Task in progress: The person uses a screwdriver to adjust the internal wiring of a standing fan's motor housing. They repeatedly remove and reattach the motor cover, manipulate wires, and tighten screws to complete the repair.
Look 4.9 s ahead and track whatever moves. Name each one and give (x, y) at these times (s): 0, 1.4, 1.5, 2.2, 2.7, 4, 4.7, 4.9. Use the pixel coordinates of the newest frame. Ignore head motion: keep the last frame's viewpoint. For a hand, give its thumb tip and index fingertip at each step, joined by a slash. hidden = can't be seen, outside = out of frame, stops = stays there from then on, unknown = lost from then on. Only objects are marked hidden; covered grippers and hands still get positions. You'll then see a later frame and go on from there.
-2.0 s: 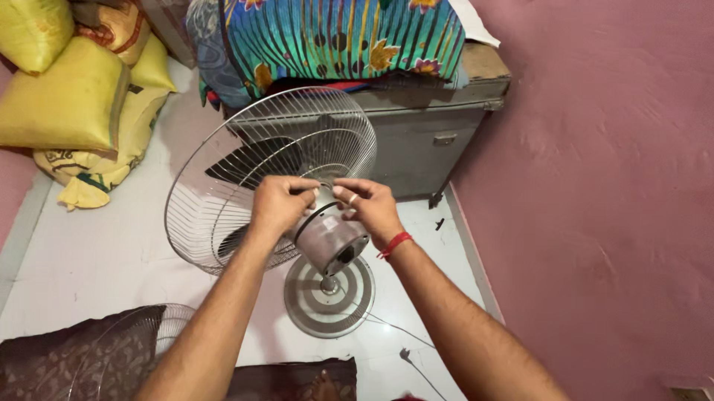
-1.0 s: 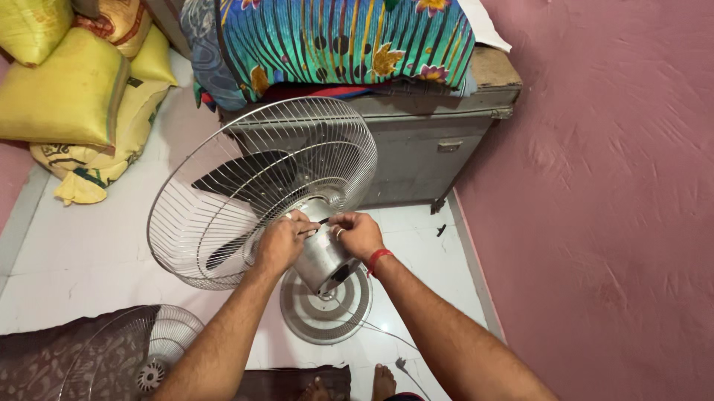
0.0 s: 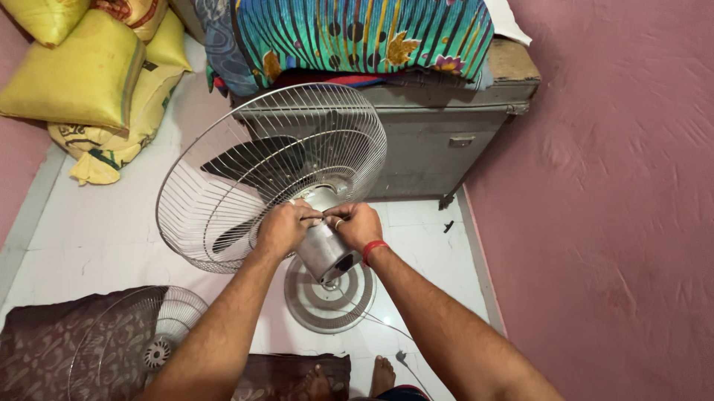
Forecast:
left hand: (318, 223)/(319, 215) (314, 204)/(329, 193) (314, 201)/(327, 193) (317, 195)/(326, 190) (318, 193)/(325, 189) (316, 190)/(321, 189) (318, 194)/(323, 195) (320, 195)/(327, 196)
right hand: (328, 220)/(327, 214) (323, 251)/(356, 217) (323, 249)/(352, 219) (317, 251)/(354, 212) (311, 248)/(352, 214) (335, 233)/(348, 237) (333, 236)/(352, 238) (342, 238)/(352, 241)

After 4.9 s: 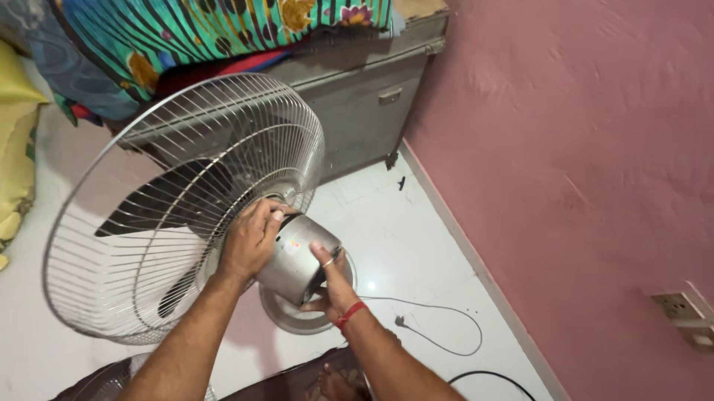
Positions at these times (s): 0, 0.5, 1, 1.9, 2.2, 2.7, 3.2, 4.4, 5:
silver pedestal fan: (261, 208) (266, 205) (273, 206) stops
left hand: (279, 210)/(287, 208) (278, 231)/(275, 223) (272, 236)/(279, 228) (276, 244)/(280, 238) (271, 240)/(288, 230) (284, 237)/(284, 232) (270, 244)/(285, 232) (283, 241)/(287, 232) (279, 244)/(288, 235)
right hand: (319, 246)/(329, 242) (371, 211)/(363, 217) (360, 215)/(353, 221) (325, 216)/(324, 203) (307, 232)/(301, 223) (302, 236)/(297, 227) stops

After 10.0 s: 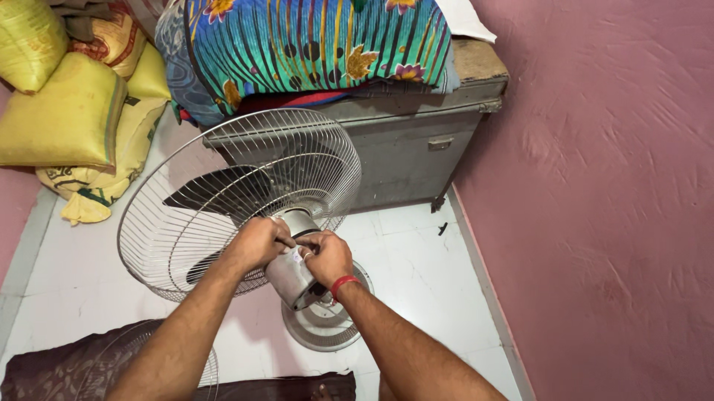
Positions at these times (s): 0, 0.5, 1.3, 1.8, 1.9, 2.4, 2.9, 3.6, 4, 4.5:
left hand: (283, 251)/(294, 242) (285, 248)/(291, 234) (271, 235)/(271, 230) (281, 250)/(278, 274) (291, 253)/(289, 275) (289, 252)/(291, 268) stops
right hand: (300, 250)/(299, 241) (299, 251)/(299, 240) (326, 244)/(338, 230) (318, 241)/(337, 242) (312, 245)/(332, 241) (303, 252)/(313, 253) (304, 250)/(316, 254) (302, 251)/(319, 260) stops

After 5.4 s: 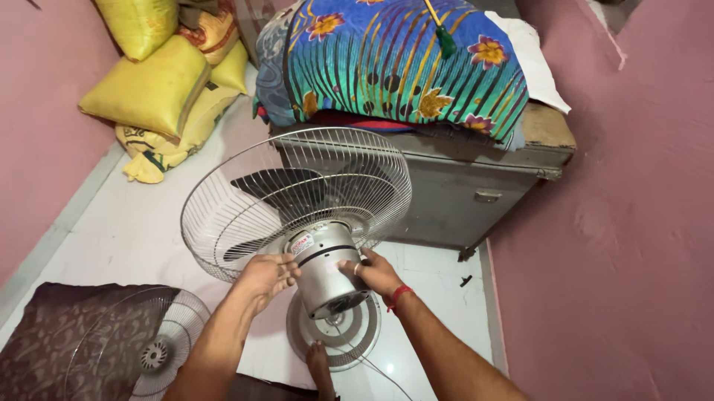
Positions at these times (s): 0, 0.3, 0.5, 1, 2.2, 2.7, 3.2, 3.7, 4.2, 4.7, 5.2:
small dark screw: hidden (295, 271) (302, 266) (322, 252) (318, 258) stops
left hand: (281, 261)/(291, 260) (302, 259)/(309, 263) (310, 258)/(318, 256) (312, 255)/(321, 253) (321, 268)/(326, 245) (319, 269)/(324, 244) (313, 258)/(320, 251) (319, 259)/(318, 252) (316, 261)/(323, 258) (312, 262)/(324, 259) (321, 262)/(319, 256)
right hand: (344, 263)/(364, 250) (373, 255)/(370, 245) (367, 255)/(362, 245) (326, 256)/(321, 246) (329, 266)/(326, 255) (326, 265)/(325, 256) (324, 265)/(327, 251) (338, 265)/(339, 248) stops

